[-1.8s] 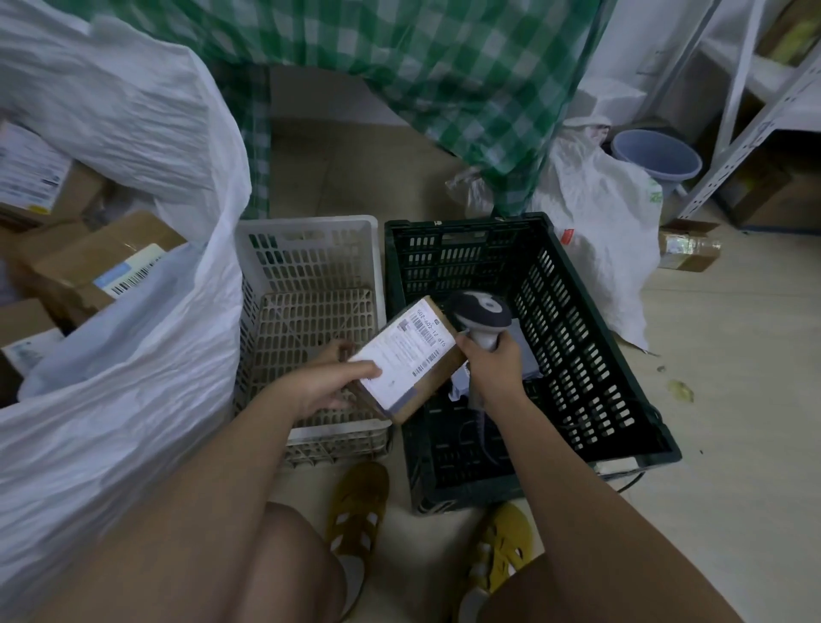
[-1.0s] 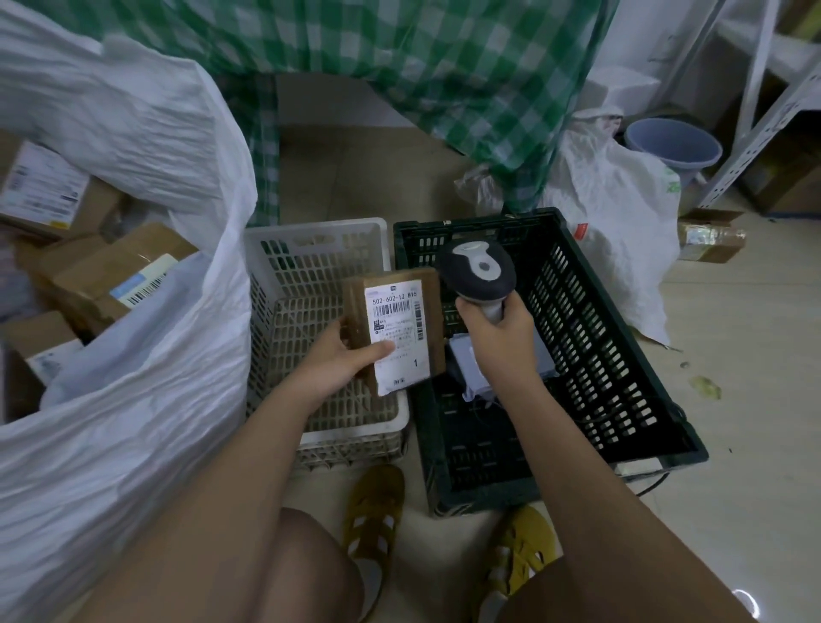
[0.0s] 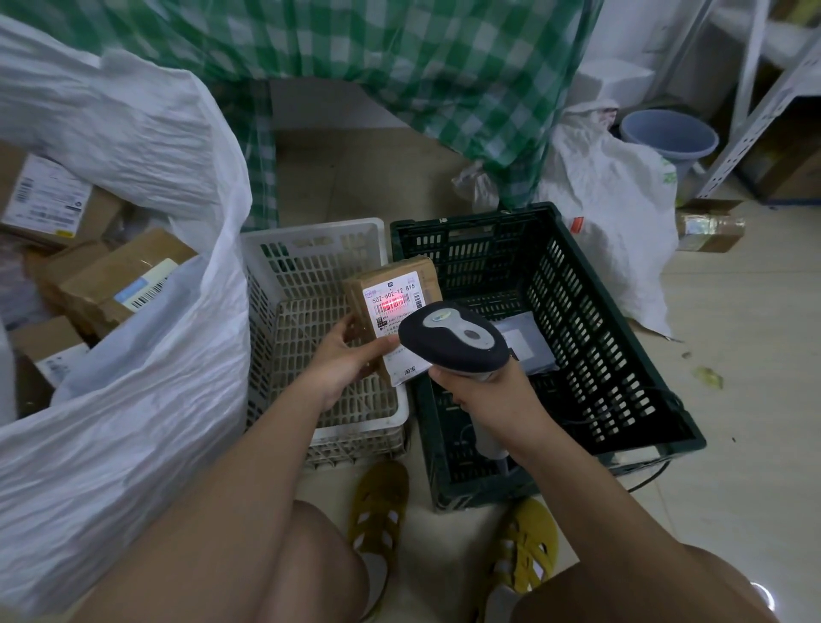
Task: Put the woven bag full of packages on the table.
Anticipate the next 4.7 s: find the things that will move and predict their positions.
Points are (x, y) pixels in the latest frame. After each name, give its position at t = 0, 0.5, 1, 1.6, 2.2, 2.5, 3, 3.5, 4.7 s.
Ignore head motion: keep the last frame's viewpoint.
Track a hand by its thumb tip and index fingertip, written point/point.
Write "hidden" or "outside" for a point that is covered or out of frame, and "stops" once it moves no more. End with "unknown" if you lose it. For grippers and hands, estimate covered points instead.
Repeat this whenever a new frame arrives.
brown cardboard box with white label: (395, 316) (394, 316) (389, 270) outside (90, 214) (77, 231) (47, 200) (21, 234) hidden
handheld barcode scanner: (455, 344) (458, 345) (523, 288) (231, 127) (274, 179) (240, 186) (206, 78) (231, 153) (534, 318)
large white woven bag: (122, 321) (122, 321) (122, 321) (88, 329) (112, 327) (121, 325) (93, 293) (97, 318) hidden
thick gray mailer labeled 231: (521, 346) (521, 346) (521, 346) hidden hidden hidden hidden hidden (487, 356)
left hand: (396, 340)/(366, 311) (396, 339)/(366, 312) (383, 293)/(352, 271) outside (73, 242)/(34, 199) (88, 269)/(45, 200) (32, 222)/(45, 195) (62, 261)/(79, 222) (487, 349)/(456, 350)
right hand: (432, 366)/(444, 336) (435, 369)/(448, 340) (481, 315)/(496, 296) (187, 159)/(234, 140) (251, 213)/(274, 211) (209, 221)/(245, 200) (207, 140)/(204, 90) (212, 204)/(232, 170) (520, 330)/(526, 325)

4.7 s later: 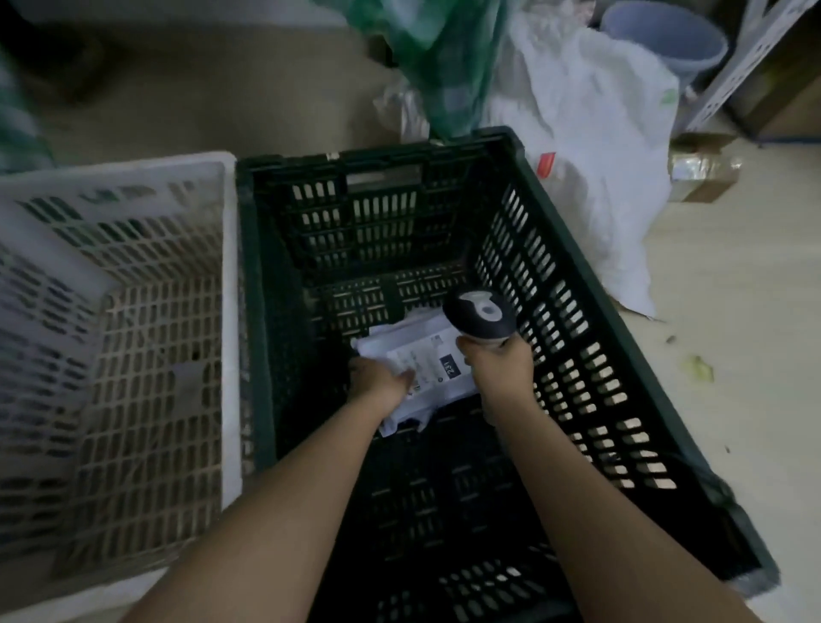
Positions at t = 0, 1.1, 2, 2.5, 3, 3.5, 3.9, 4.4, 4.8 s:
handheld barcode scanner: (481, 319) (232, 568) outside outside hidden hidden hidden hidden hidden
thick gray mailer labeled 231: (417, 364) (218, 428) (236, 440) (237, 433) hidden hidden hidden outside outside
left hand: (413, 363)/(371, 362) outside/(27, 404) (33, 475)/(53, 388) (20, 478)/(42, 388) unknown
right hand: (459, 339)/(468, 331) outside outside outside unknown

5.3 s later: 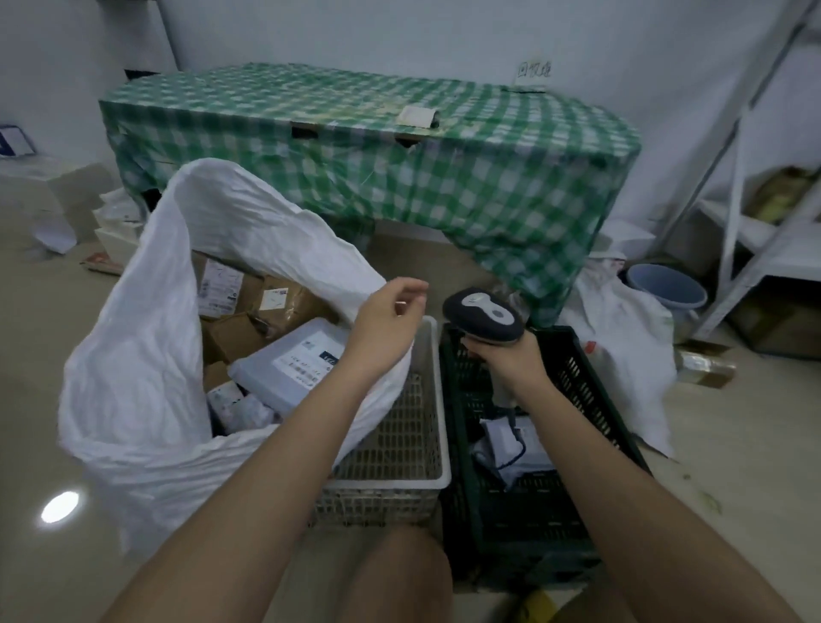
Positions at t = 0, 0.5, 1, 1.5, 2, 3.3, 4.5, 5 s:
handheld barcode scanner: (485, 319) (584, 398) (549, 435) (581, 416) (581, 394) (542, 412) (582, 400) (537, 313)
flat gray mailer labeled 010: (516, 444) (516, 444) (513, 446) (527, 406) (503, 379) (472, 401) (476, 367) (399, 239)
left hand: (420, 292)/(428, 284) (520, 405)/(518, 408) (511, 443)/(494, 442) (520, 409)/(511, 409) (499, 410)/(485, 400) (478, 410)/(476, 402) (474, 385)/(472, 377) (381, 268)/(385, 264)
right hand: (465, 343)/(479, 325) (567, 407)/(574, 403) (538, 443)/(543, 441) (561, 418)/(569, 416) (549, 399)/(572, 394) (531, 432)/(540, 433) (555, 410)/(567, 401) (509, 324)/(532, 311)

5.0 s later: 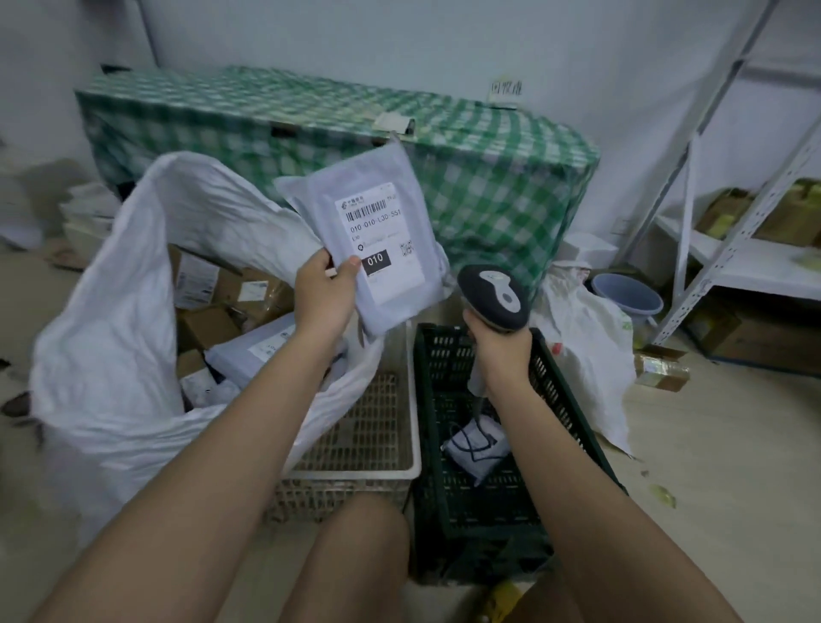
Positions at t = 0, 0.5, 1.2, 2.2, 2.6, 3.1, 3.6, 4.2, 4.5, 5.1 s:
handheld barcode scanner: (494, 301) (381, 279) (404, 235) (521, 336) (541, 400) (513, 429) (521, 430) (526, 429) (543, 411) (502, 401)
large white woven bag: (192, 340) (228, 355) (210, 345) (227, 354) stops
flat gray mailer labeled 010: (372, 238) (248, 265) (251, 312) (242, 318) stops
small gray mailer labeled 231: (477, 447) (477, 447) (477, 447) (477, 447) (477, 447) (479, 444) (497, 465) (500, 449) (503, 400) (461, 443)
left hand: (349, 254)/(354, 251) (208, 262)/(207, 259) (282, 326)/(275, 301) (472, 297)/(478, 286) (469, 403)/(466, 400) (474, 446)/(450, 429) (480, 470)/(472, 469) (492, 451)/(483, 443) (485, 399)/(479, 391) (454, 410)/(459, 405)
right hand: (468, 309)/(491, 299) (360, 295)/(381, 289) (386, 258)/(403, 238) (501, 345)/(517, 336) (523, 407)/(531, 402) (500, 435)/(508, 436) (509, 438)/(516, 436) (514, 435)/(520, 431) (529, 413)/(537, 412) (487, 413)/(495, 404)

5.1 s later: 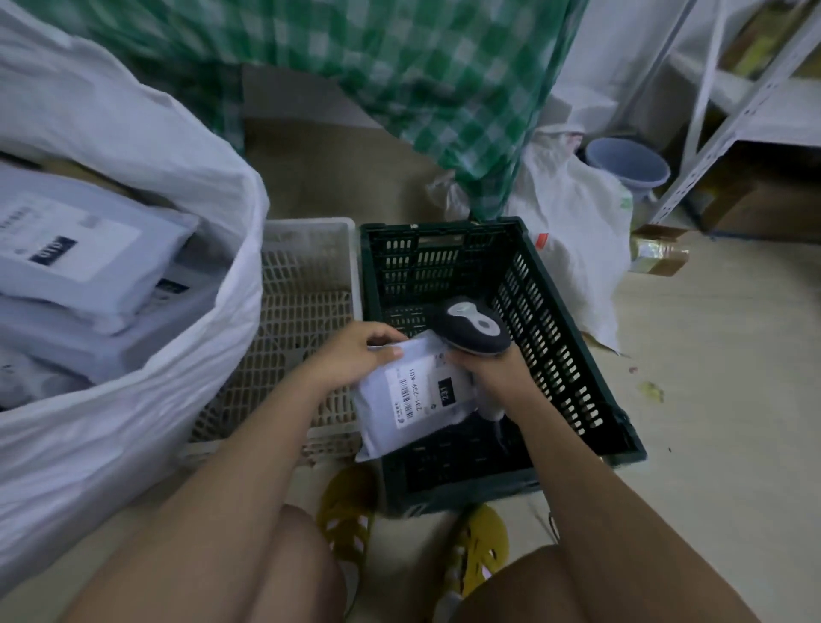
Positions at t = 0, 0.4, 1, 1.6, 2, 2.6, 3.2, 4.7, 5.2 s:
handheld barcode scanner: (471, 329) (482, 322) (454, 348) (455, 351) (457, 351) (478, 321) outside (177, 154) (56, 22)
large white woven bag: (113, 289) (113, 289) (113, 289) (113, 289) (113, 289) (113, 289) (113, 289) (155, 320) (140, 308)
small gray mailer labeled 231: (416, 392) (407, 376) (402, 335) (402, 338) (402, 338) (418, 312) outside outside outside
left hand: (403, 349)/(411, 341) (380, 335)/(362, 331) (375, 326)/(369, 313) (376, 330)/(373, 317) (376, 329)/(372, 317) (378, 307)/(378, 289) outside outside outside
right hand: (450, 347)/(461, 333) (457, 340)/(469, 334) (452, 372)/(460, 358) (455, 368)/(461, 352) (457, 367)/(463, 350) (467, 361)/(471, 339) (216, 26)/(292, 38) (160, 192)/(205, 180) (134, 102)/(112, 81)

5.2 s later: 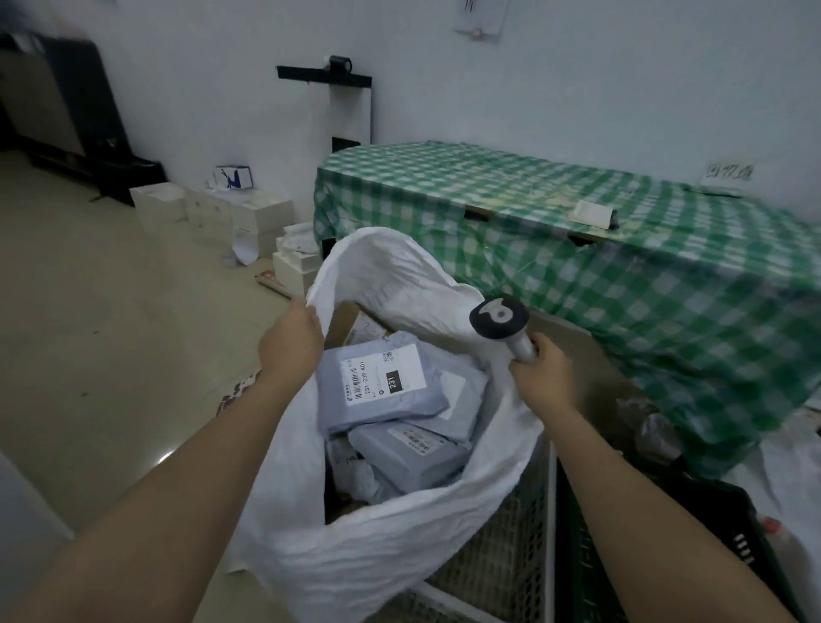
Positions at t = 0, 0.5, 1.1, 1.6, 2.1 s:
handheld barcode scanner: (502, 322) (472, 263) (561, 288) (768, 253) (760, 205)
large white woven bag: (391, 430) (367, 401) (369, 422) (345, 341) (345, 341)
left hand: (304, 302)/(301, 310) (213, 251)/(209, 265) (308, 296)/(283, 249) (610, 257)/(598, 227) (693, 218)/(696, 201)
right hand: (518, 364)/(514, 352) (485, 311)/(484, 298) (559, 337)/(572, 317) (782, 266)/(794, 283) (762, 233)/(775, 205)

